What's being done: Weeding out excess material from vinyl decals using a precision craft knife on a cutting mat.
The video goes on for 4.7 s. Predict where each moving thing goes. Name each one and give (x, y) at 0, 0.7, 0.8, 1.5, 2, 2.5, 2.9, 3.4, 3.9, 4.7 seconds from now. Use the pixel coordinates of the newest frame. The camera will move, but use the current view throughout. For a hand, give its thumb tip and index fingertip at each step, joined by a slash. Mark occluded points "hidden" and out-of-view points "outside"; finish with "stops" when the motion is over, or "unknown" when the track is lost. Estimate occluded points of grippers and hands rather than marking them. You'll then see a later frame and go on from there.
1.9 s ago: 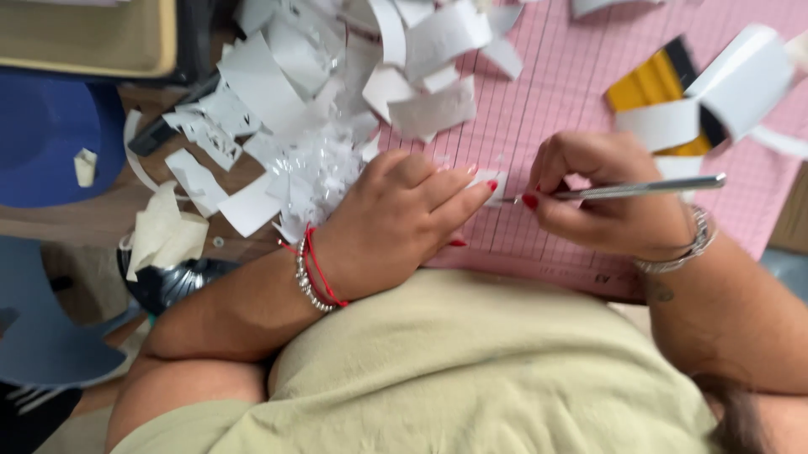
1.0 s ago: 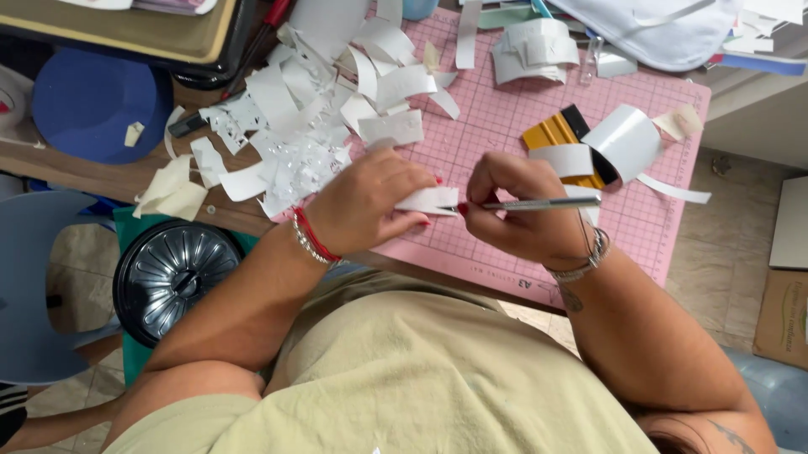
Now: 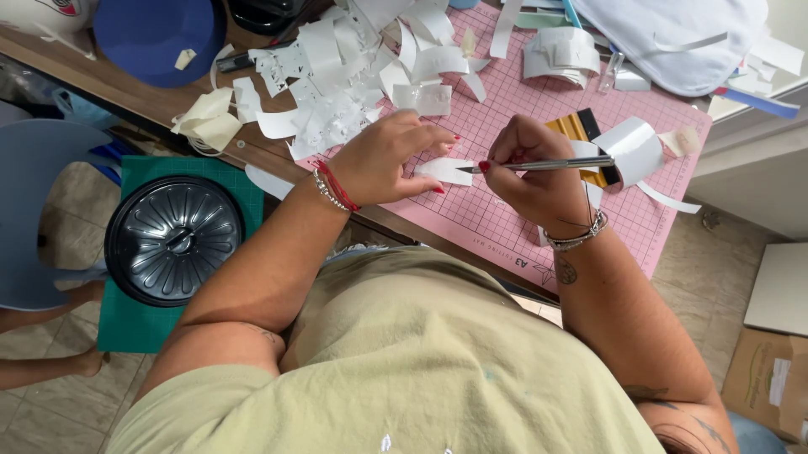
small white vinyl decal strip: (443, 170) (445, 166) (446, 167) (440, 168) (438, 169) (437, 167) (436, 164) (434, 159) (429, 149) (447, 138)
left hand: (438, 188)/(451, 142) (440, 183)/(453, 137) (439, 181)/(451, 136) (437, 188)/(443, 141) (432, 196)/(448, 143) (427, 194)/(440, 137) (424, 193)/(432, 129) (423, 179)/(435, 139) (427, 171)/(428, 141) (418, 96)/(415, 91)
right hand: (490, 166)/(504, 166) (488, 162)/(505, 162) (491, 161)/(510, 163) (489, 164)/(506, 163) (491, 157)/(509, 160) (482, 156)/(493, 154) (475, 159)/(487, 152) (492, 145)/(505, 141) (494, 140)/(505, 138) (490, 138)/(507, 139)

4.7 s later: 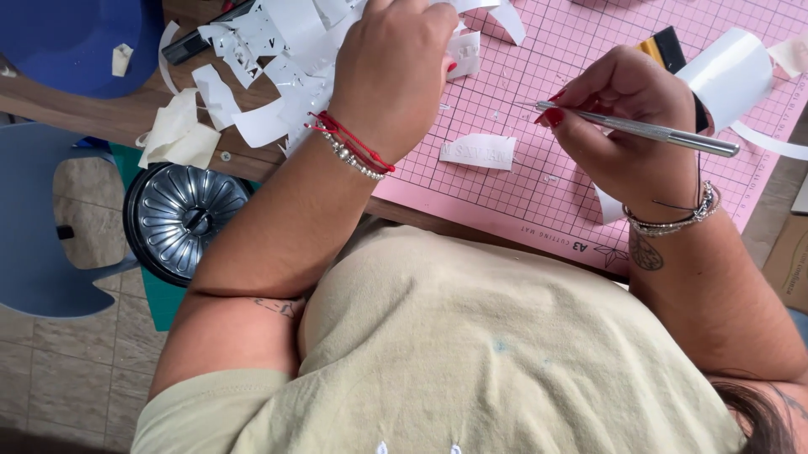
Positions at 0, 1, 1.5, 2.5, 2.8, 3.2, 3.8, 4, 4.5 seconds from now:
silver craft knife: (627, 126) (696, 132) (690, 122) (632, 220) (636, 224) (637, 227) (635, 227) (633, 225) (627, 220)
white vinyl scrap with cut-out letters: (460, 53) (559, 142) (561, 156) (567, 105) (568, 113) (576, 120) (579, 118) (582, 118) (576, 117)
left hand: (438, 54)/(435, 48) (536, 139)/(539, 130) (536, 146)/(530, 146) (533, 129)/(507, 125) (533, 134)/(521, 136) (537, 144)/(528, 154) (541, 141)/(536, 154) (538, 144)/(531, 150) (532, 145)/(537, 133)
right hand: (546, 106)/(571, 108) (578, 131)/(635, 102) (583, 131)/(622, 106) (564, 165)/(627, 165) (556, 171)/(615, 178) (558, 169)/(611, 179) (568, 170)/(620, 180) (567, 168)/(621, 177) (552, 164)/(603, 169)

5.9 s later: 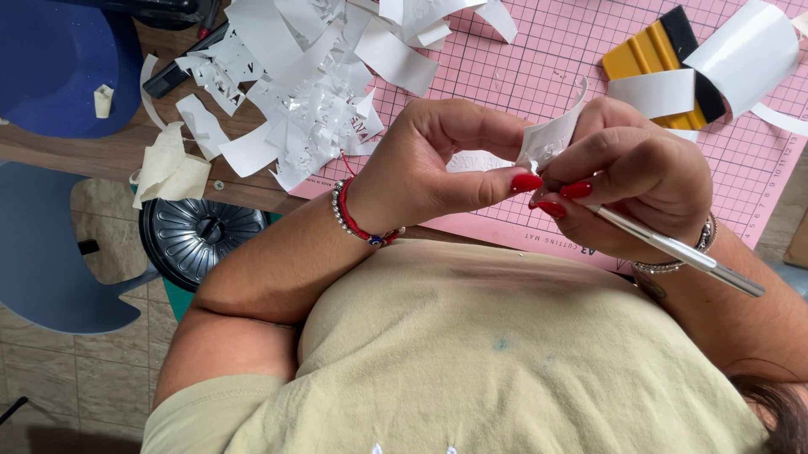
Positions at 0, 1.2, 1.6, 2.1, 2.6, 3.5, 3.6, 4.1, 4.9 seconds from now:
silver craft knife: (646, 235) (664, 230) (663, 231) (662, 185) (640, 187) (660, 180) (663, 177) (670, 169) (685, 158)
white vinyl scrap with cut-out letters: (553, 135) (559, 127) (556, 124) (548, 110) (569, 77) (559, 82) stops
left hand: (531, 185)/(545, 148) (527, 195)/(553, 141) (525, 182)/(545, 142) (516, 143)/(512, 134) (524, 153)/(519, 144) (523, 147)/(516, 143) (521, 148)/(514, 144) (514, 144)/(515, 143) (515, 139)/(512, 139)
right hand: (538, 203)/(587, 204) (554, 206)/(602, 201) (539, 203)/(593, 194) (612, 128)/(619, 118) (544, 152)/(617, 128) (553, 145)/(620, 125) (551, 146)/(621, 124) (550, 146)/(617, 121) (559, 141)/(620, 115)

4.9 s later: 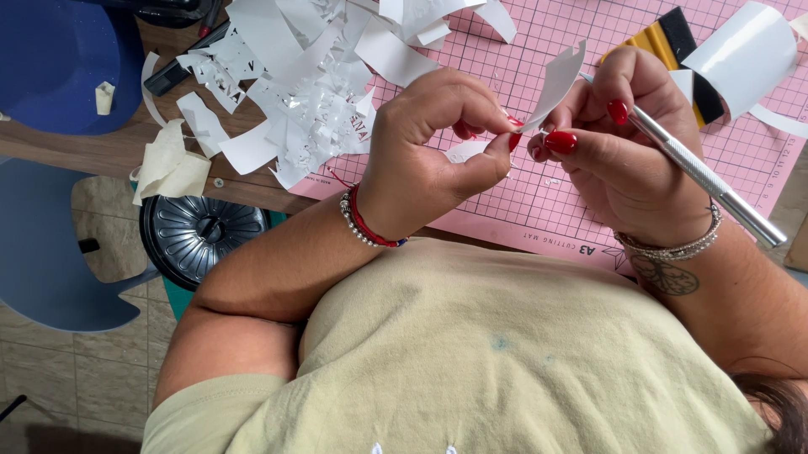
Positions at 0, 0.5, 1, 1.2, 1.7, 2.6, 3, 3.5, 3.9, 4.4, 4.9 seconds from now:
silver craft knife: (679, 156) (665, 177) (681, 198) (656, 236) (555, 250) (496, 206) (481, 211) (476, 211) stops
small white vinyl decal strip: (470, 151) (470, 151) (470, 151) (470, 161) (455, 146) (448, 140) stops
white vinyl scrap with cut-out letters: (557, 83) (449, 53) (388, 62) stops
left hand: (512, 137)/(508, 137) (419, 94)/(425, 88) (379, 108)/(378, 93) (440, 167)/(454, 136) (443, 189)/(424, 154) (440, 187)/(412, 153) (411, 143)/(404, 158) (415, 147)/(409, 156) (415, 144)/(407, 152) (413, 149)/(406, 153) (422, 161)/(408, 152)
right hand: (555, 140)/(616, 114) (552, 147)/(625, 129) (563, 152)/(634, 141) (557, 195)/(613, 184) (486, 217)/(520, 209) (458, 174)/(490, 160) (459, 180)/(484, 166) (461, 177)/(484, 165) (455, 173)/(482, 163) (458, 176)/(485, 166) (455, 176)/(483, 169)

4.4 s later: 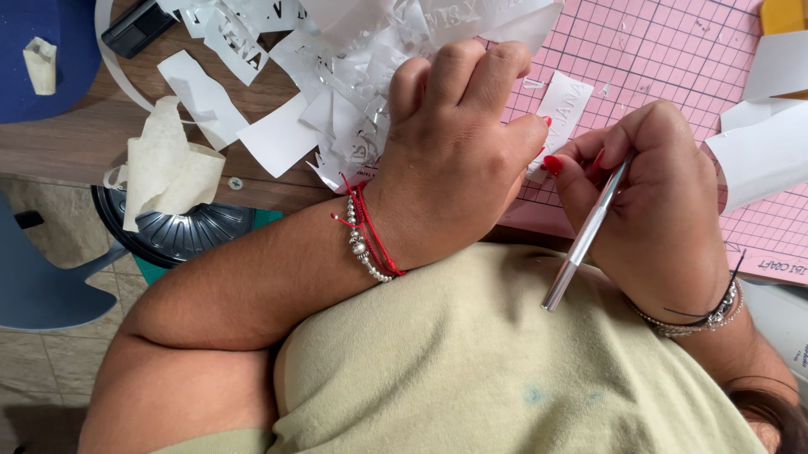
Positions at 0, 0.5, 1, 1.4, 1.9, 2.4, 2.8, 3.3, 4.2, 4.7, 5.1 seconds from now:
silver craft knife: (596, 217) (591, 219) (613, 222) (701, 227) (791, 162) (741, 102) (727, 126) (704, 162) (705, 168) (714, 160) (715, 162)
small white vinyl decal strip: (558, 122) (560, 120) (559, 124) (561, 125) (573, 128) (586, 125) (586, 127) (578, 123) (574, 121) stops
left hand: (524, 140)/(513, 145) (528, 153)/(516, 143) (525, 154)/(518, 144) (523, 160)/(518, 144) (538, 165)/(544, 140) (539, 181)/(571, 100) (531, 111)/(565, 112) (538, 111)/(549, 117) (532, 109)/(542, 122) stops
right hand: (561, 166)/(616, 159) (558, 167)/(615, 165) (566, 173)/(625, 165) (614, 172)/(690, 170) (743, 142)/(744, 113) (666, 107)/(677, 105) (643, 127)/(691, 111) (585, 151)/(639, 148) (580, 154)/(622, 157) (586, 142)/(630, 139) (587, 146)/(633, 143)

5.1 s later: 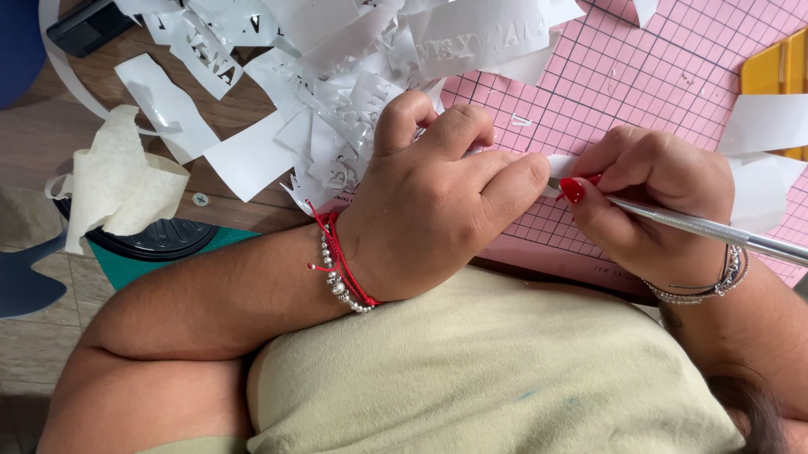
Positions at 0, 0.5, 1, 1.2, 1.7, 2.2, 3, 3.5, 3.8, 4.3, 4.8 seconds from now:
silver craft knife: (688, 223) (679, 226) (675, 230) (675, 230) (677, 221) (674, 222) (666, 223) stops
left hand: (516, 158)/(530, 167) (509, 149)/(519, 172) (514, 153)/(517, 175) (518, 153)/(517, 177) (512, 150)/(518, 174) (515, 156)/(522, 172) (504, 153)/(498, 189) (525, 166)/(494, 198) (521, 166)/(491, 197) (508, 168)/(483, 205) (531, 180)/(500, 196)

